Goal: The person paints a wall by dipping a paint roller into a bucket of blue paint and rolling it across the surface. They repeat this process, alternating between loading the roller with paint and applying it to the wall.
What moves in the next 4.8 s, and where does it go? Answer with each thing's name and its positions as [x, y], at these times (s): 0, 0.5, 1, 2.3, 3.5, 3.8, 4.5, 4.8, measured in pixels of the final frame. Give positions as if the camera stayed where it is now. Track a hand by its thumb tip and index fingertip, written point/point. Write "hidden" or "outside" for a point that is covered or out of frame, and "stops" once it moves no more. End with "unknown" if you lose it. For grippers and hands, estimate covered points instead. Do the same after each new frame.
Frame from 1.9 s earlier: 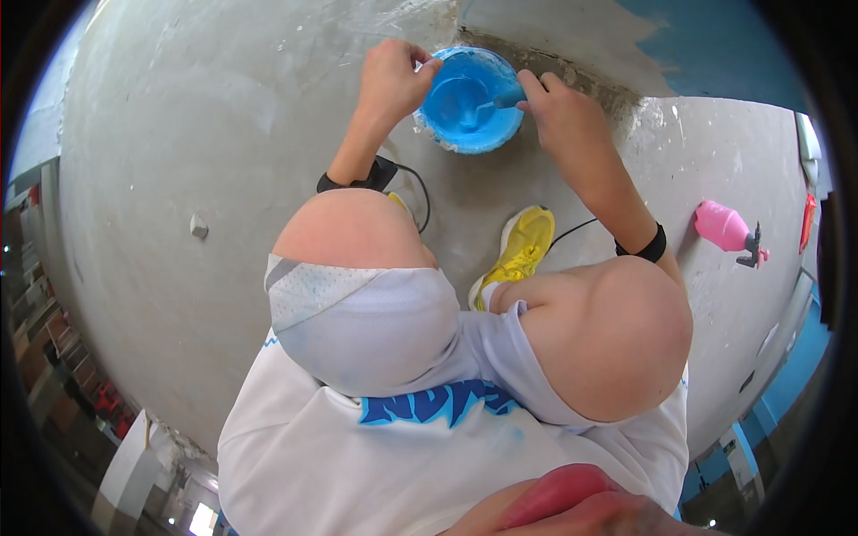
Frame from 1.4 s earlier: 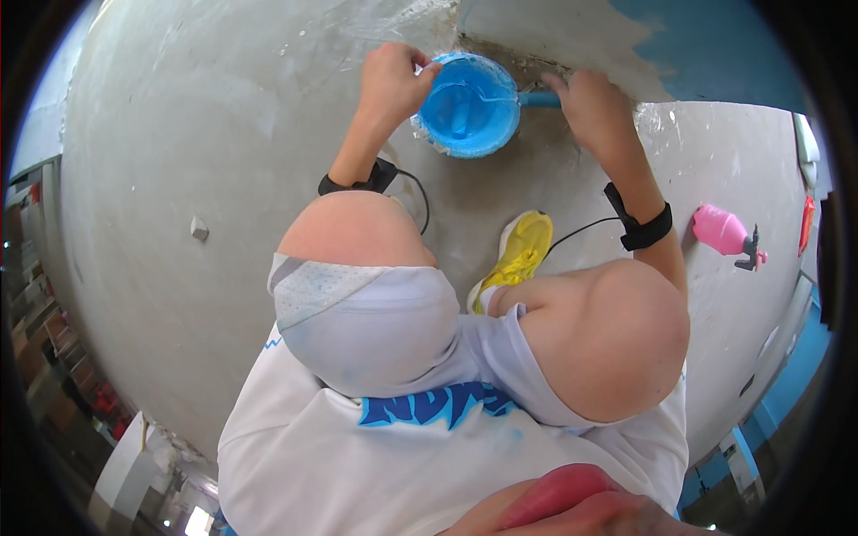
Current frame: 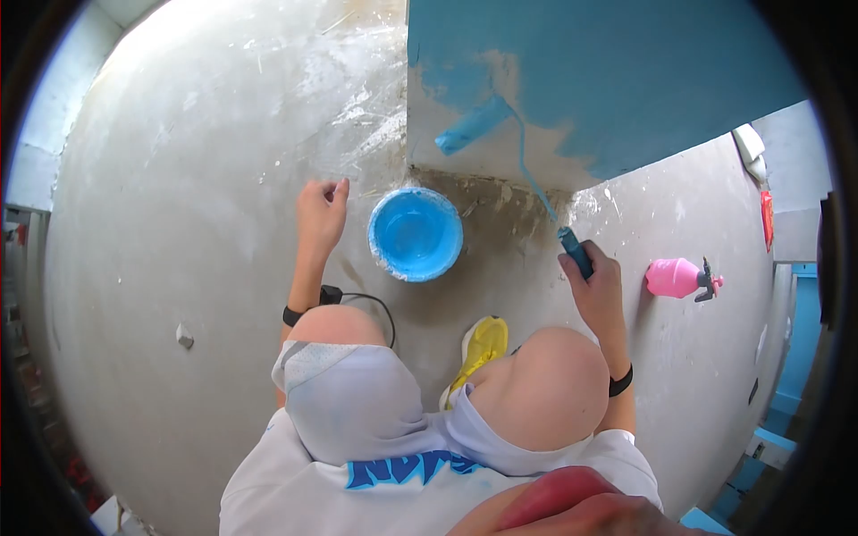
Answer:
blue paint roller: [521, 154] [537, 118] [569, 173] [522, 174] [524, 183] [567, 174] [537, 190] [539, 193]
left hand: [346, 181]/[339, 189] [282, 241]/[309, 236] [270, 307]/[274, 255] [307, 323]/[277, 252] [309, 334]/[279, 262] unknown
right hand: [563, 258]/[577, 265] [563, 212]/[575, 216] [564, 249]/[566, 259] [504, 240]/[509, 259] [507, 248]/[509, 265] [539, 237]/[535, 260] [512, 246]/[511, 260] [515, 254]/[514, 268]

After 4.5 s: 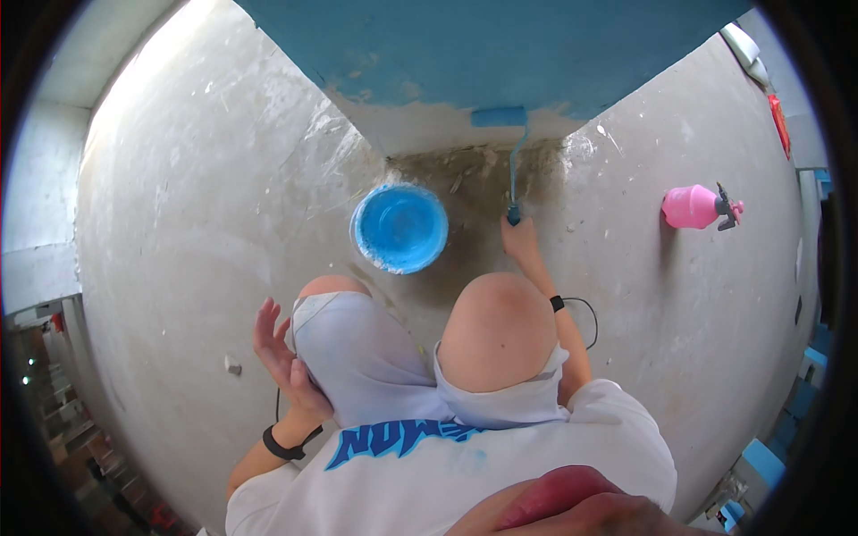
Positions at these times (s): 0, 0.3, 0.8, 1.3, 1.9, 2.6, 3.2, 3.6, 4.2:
blue paint roller: [515, 150] [518, 153] [546, 122] [519, 142] [597, 129] [573, 148] [628, 127] [580, 164] [598, 149]
right hand: [503, 214]/[506, 227] [508, 221]/[511, 234] [517, 188]/[518, 210] [498, 205]/[504, 219] [566, 194]/[567, 213] [551, 205]/[555, 219] [601, 186]/[606, 204] [572, 215]/[575, 228] [585, 208]/[590, 222]

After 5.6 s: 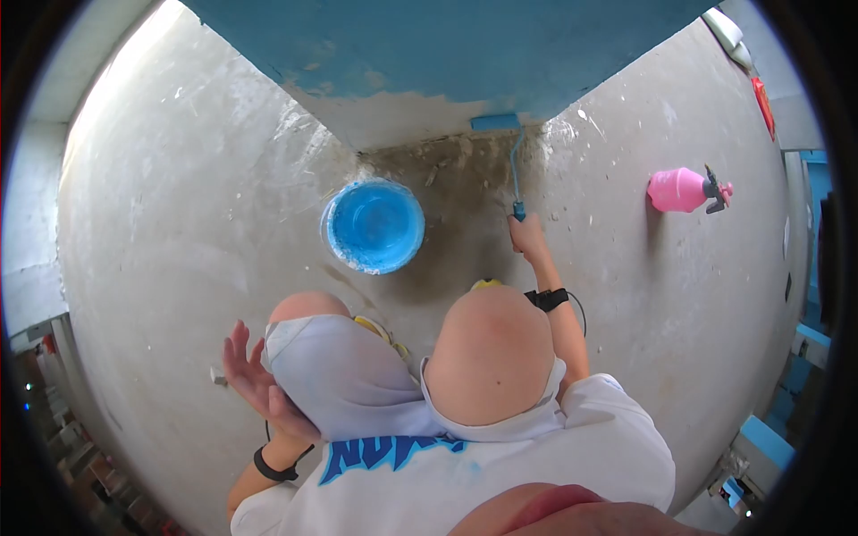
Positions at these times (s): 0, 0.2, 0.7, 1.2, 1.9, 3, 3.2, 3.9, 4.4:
blue paint roller: [515, 153] [517, 146] [542, 89] [530, 30] [474, 150] [406, 77] [443, 105] [423, 118] [478, 131]
left hand: [272, 388]/[223, 333] [272, 394]/[221, 339] [272, 392]/[220, 336] [268, 395]/[221, 341] [268, 397]/[219, 341] [272, 403]/[219, 350] stops
right hand: [509, 215]/[514, 230] [514, 210]/[517, 225] [522, 174]/[527, 198] [504, 145]/[512, 179] [466, 214]/[474, 229] [434, 160]/[448, 179] [463, 175]/[474, 188] [467, 180]/[478, 189] [509, 183]/[518, 187]

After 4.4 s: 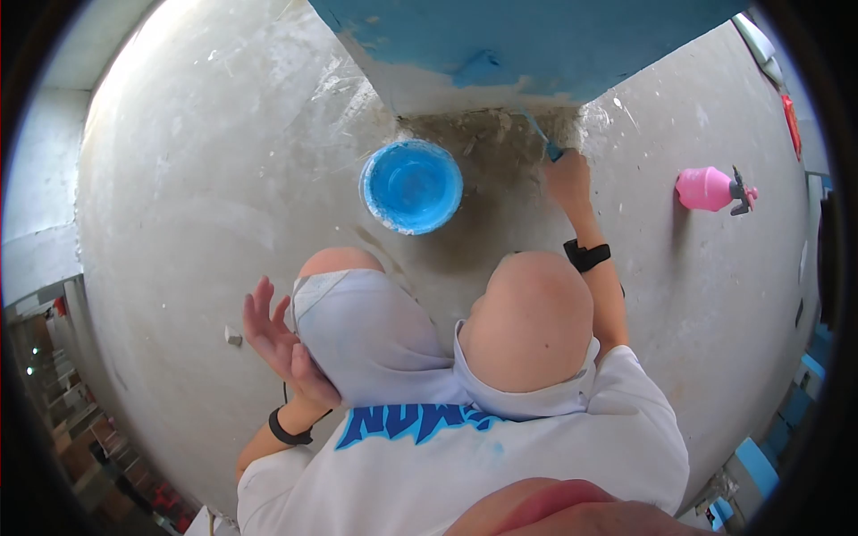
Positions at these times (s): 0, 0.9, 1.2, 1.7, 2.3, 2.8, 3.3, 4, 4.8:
blue paint roller: [520, 105] [472, 186] [426, 187] [420, 187] [399, 179] [404, 191] [393, 187] [395, 190] [402, 189]
blue paint bucket: [412, 186] [412, 186] [410, 188] [395, 184] [385, 185] [378, 189] [375, 188] [376, 193] [380, 194]
left hand: [297, 347]/[243, 289] [365, 176]/[360, 171] [367, 176]/[360, 172] [361, 178]/[356, 175] [358, 176]/[353, 173] [342, 179]/[336, 176] [341, 176]/[336, 175] [336, 182]/[332, 181] [336, 183]/[329, 181]
right hand: [549, 158]/[556, 163] [540, 215]/[560, 213] [480, 198]/[495, 191] [469, 204]/[483, 198] [434, 188]/[449, 175] [435, 189]/[436, 185] [432, 208]/[436, 203] [428, 209]/[433, 207] [442, 194]/[446, 190]

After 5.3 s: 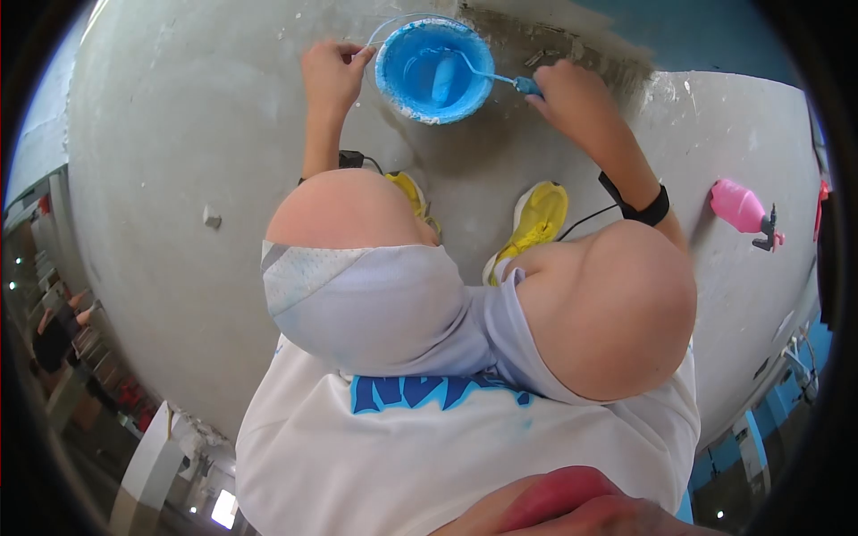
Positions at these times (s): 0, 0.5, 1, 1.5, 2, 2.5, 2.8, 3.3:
blue paint roller: [476, 72] [481, 99] outside outside outside [576, 6] outside [569, 24]
left hand: [374, 50]/[362, 48] [357, 43]/[342, 46] [240, 72]/[281, 60] [356, 173]/[383, 78] [369, 126]/[415, 54] [358, 136]/[406, 65] [353, 134]/[398, 67] [358, 133]/[396, 68]
right hand: [536, 93]/[545, 93] [551, 152]/[539, 163] [621, 89]/[626, 79] [596, 62]/[605, 67] [589, 37]/[606, 45] [579, 91]/[582, 99] [592, 74]/[590, 81] [549, 91]/[545, 104]

